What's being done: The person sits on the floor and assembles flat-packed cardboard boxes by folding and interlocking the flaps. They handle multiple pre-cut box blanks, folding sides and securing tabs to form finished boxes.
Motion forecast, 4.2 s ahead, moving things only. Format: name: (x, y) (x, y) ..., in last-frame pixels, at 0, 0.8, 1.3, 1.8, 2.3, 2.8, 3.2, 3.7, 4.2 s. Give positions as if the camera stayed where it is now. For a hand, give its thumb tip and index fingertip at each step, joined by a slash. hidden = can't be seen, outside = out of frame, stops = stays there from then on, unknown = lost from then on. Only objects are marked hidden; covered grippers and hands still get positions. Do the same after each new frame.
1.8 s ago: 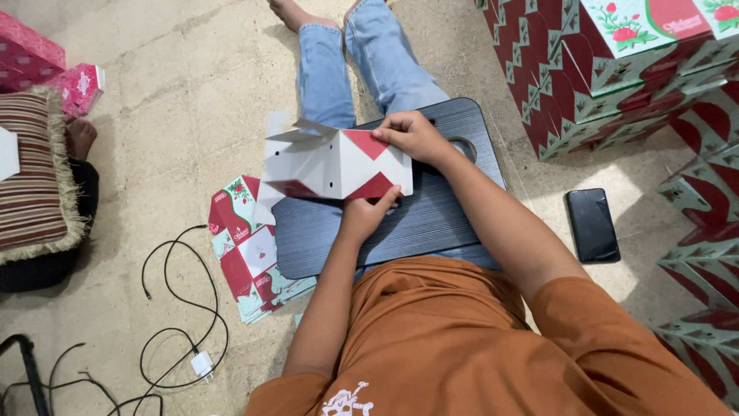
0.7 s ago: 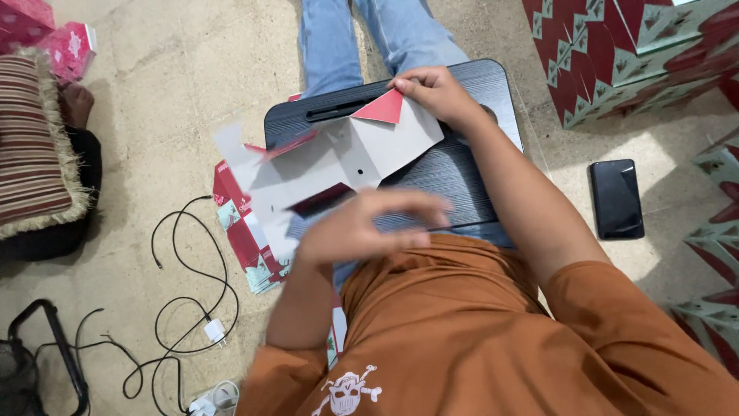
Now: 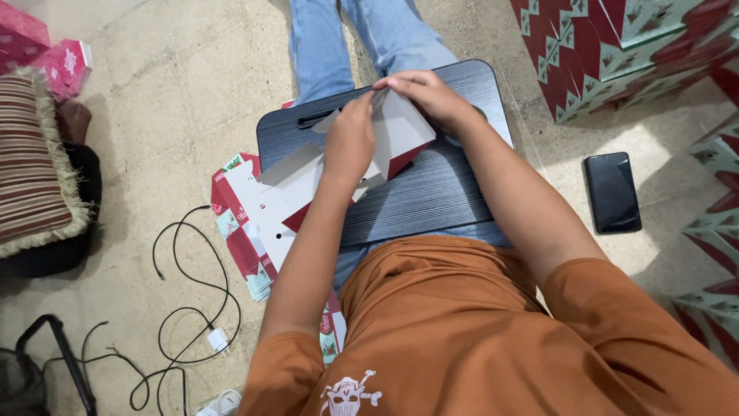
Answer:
red and green floral cardboard box blank: (329, 179) (328, 176) (320, 173) (360, 175) (349, 157) (357, 148) (357, 155) (360, 136) (378, 144)
left hand: (367, 108)/(373, 92) (412, 152)/(379, 104) (399, 130)/(363, 85) (381, 75)/(376, 69) (351, 46)/(346, 53) (344, 37)/(349, 35) (383, 61)/(389, 62) (330, 27)/(338, 21) (385, 138)/(387, 116)
right hand: (388, 82)/(376, 88) (385, 84)/(373, 89) (381, 90)/(368, 71) (388, 85)/(394, 93) (395, 76)/(395, 87) (403, 64)/(396, 67) (395, 72)/(394, 76) (400, 79)/(396, 65) (398, 75)/(405, 51)

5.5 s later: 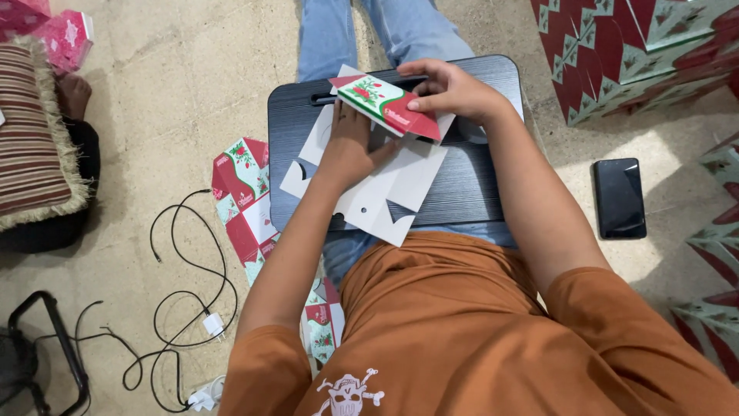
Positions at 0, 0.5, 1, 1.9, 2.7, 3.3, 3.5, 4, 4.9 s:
red and green floral cardboard box blank: (375, 156) (378, 152) (338, 133) (363, 138) (376, 161) (373, 163) (372, 169) (378, 153) (379, 143)
left hand: (401, 143)/(380, 97) (371, 87)/(359, 67) (419, 66)/(377, 33) (363, 139)/(357, 116) (369, 101)/(338, 84) (358, 111)/(337, 108) (355, 117)/(334, 115) (368, 98)/(345, 95) (353, 96)/(341, 81)
right hand: (413, 104)/(401, 71) (407, 86)/(390, 69) (402, 90)/(392, 72) (399, 108)/(384, 64) (396, 100)/(395, 92) (378, 95)/(378, 84) (379, 111)/(379, 106) (401, 81)/(417, 98) (408, 72)/(410, 80)

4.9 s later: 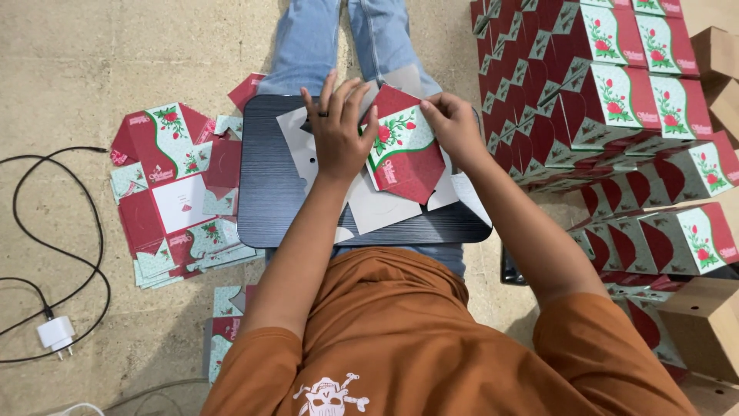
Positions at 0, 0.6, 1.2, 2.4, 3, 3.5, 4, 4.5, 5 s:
red and green floral cardboard box blank: (379, 156) (410, 101) (398, 101) (388, 86) (411, 99) (410, 136) (372, 134) (340, 170) (339, 169)
left hand: (374, 105)/(368, 88) (356, 103)/(346, 88) (360, 115)/(366, 106) (305, 88)/(331, 84) (345, 99)/(341, 86) (370, 158)/(369, 130) (380, 208)/(355, 190) (404, 210)/(390, 191) (421, 212)/(407, 165)
right hand: (422, 104)/(418, 110) (488, 49)/(490, 65) (455, 73)/(456, 53) (449, 111)/(430, 86) (470, 126)/(441, 121) (465, 137)/(494, 98) (393, 218)/(390, 203) (411, 187)/(409, 175) (415, 176)/(422, 163)

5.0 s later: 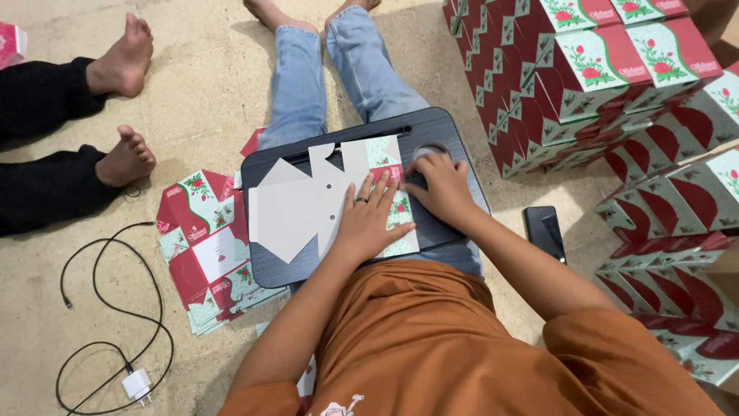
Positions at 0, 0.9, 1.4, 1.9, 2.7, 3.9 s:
left hand: (415, 224)/(394, 181) (416, 226)/(388, 176) (421, 226)/(383, 174) (375, 176)/(351, 147) (393, 173)/(403, 155) (388, 170)/(392, 155)
right hand: (406, 189)/(410, 175) (394, 159)/(403, 152) (400, 172)/(405, 161) (362, 162)/(381, 134) (431, 147)/(416, 149) (443, 195)/(435, 174)

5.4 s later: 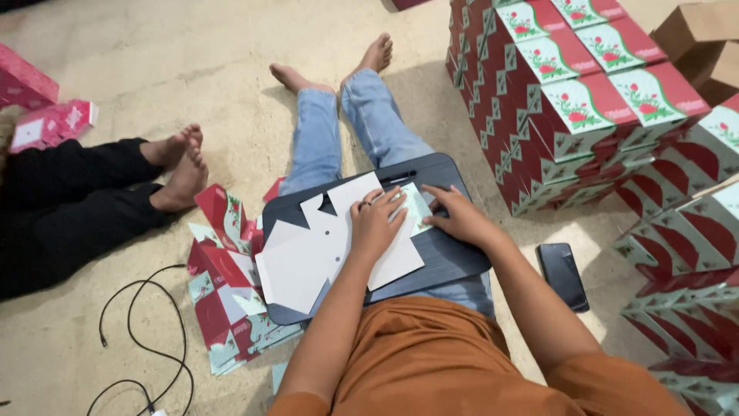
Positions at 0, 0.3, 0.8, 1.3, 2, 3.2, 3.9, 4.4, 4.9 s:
red and green floral cardboard box blank: (341, 240) (340, 243) (359, 229) (361, 227) (347, 220) (345, 230) (343, 228) (351, 233) (349, 237)
left hand: (404, 211)/(406, 197) (402, 211)/(405, 197) (366, 211)/(332, 183) (366, 207)/(332, 173) (355, 195)/(368, 189) (385, 231)/(374, 204) (378, 218)/(375, 194) (392, 214)/(386, 193) (391, 221)/(393, 197)
right hand: (423, 223)/(421, 187) (415, 229)/(416, 184) (436, 201)/(434, 176) (430, 259)/(419, 226) (403, 215)/(412, 200) (393, 229)/(404, 211) (390, 232)/(406, 209) (411, 199)/(417, 181) (406, 199)/(418, 167)

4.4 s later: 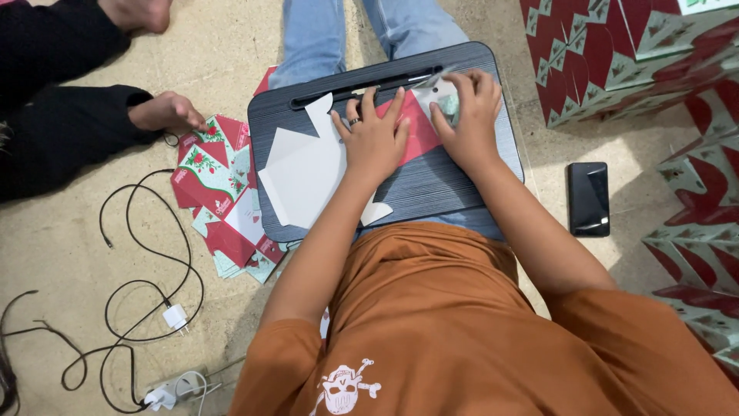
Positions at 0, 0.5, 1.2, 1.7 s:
red and green floral cardboard box blank: (356, 144) (354, 150) (349, 153) (346, 157)
left hand: (407, 122)/(401, 94) (405, 131)/(410, 100) (400, 133)/(407, 102) (375, 151)/(355, 121)
right hand: (433, 105)/(443, 80) (426, 103)/(447, 60) (425, 107)/(431, 94) (428, 108)/(425, 97)

